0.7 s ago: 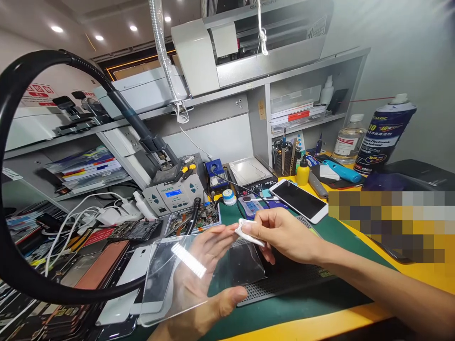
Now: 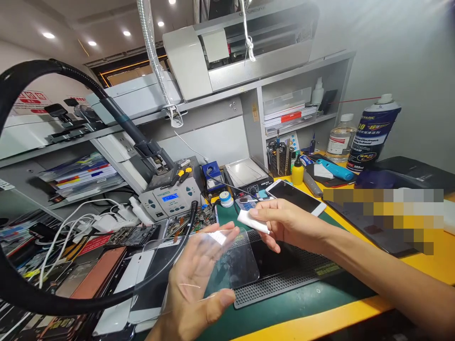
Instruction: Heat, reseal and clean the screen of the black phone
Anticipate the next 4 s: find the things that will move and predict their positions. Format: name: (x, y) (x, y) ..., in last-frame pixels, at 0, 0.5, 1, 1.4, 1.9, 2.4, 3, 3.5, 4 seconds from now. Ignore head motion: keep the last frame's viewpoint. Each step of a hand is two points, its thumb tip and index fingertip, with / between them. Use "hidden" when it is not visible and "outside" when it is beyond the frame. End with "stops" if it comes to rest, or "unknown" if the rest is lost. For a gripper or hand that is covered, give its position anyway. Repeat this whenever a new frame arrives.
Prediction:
clear glass screen panel: (210, 272) (205, 274) (202, 271) (210, 270) (220, 264) (214, 271) (222, 272) (224, 263) (182, 278)
folded white cleaning cloth: (252, 222) (249, 229) (249, 231) (250, 226) (254, 220) (251, 239) (255, 233) (257, 225) (244, 252)
left hand: (232, 292)/(218, 228) (233, 296)/(220, 230) (239, 296)/(225, 232) (237, 296)/(221, 232) (232, 299)/(218, 231) (240, 303)/(224, 238) (237, 304)/(222, 237) (231, 295)/(214, 231) (230, 273)/(203, 226)
right hand: (249, 211)/(263, 225) (244, 233)/(255, 235) (241, 235)/(255, 247) (241, 224)/(252, 244) (248, 220)/(255, 235) (243, 223)/(247, 248) (247, 239)/(258, 249) (252, 217)/(262, 236) (239, 255)/(255, 258)

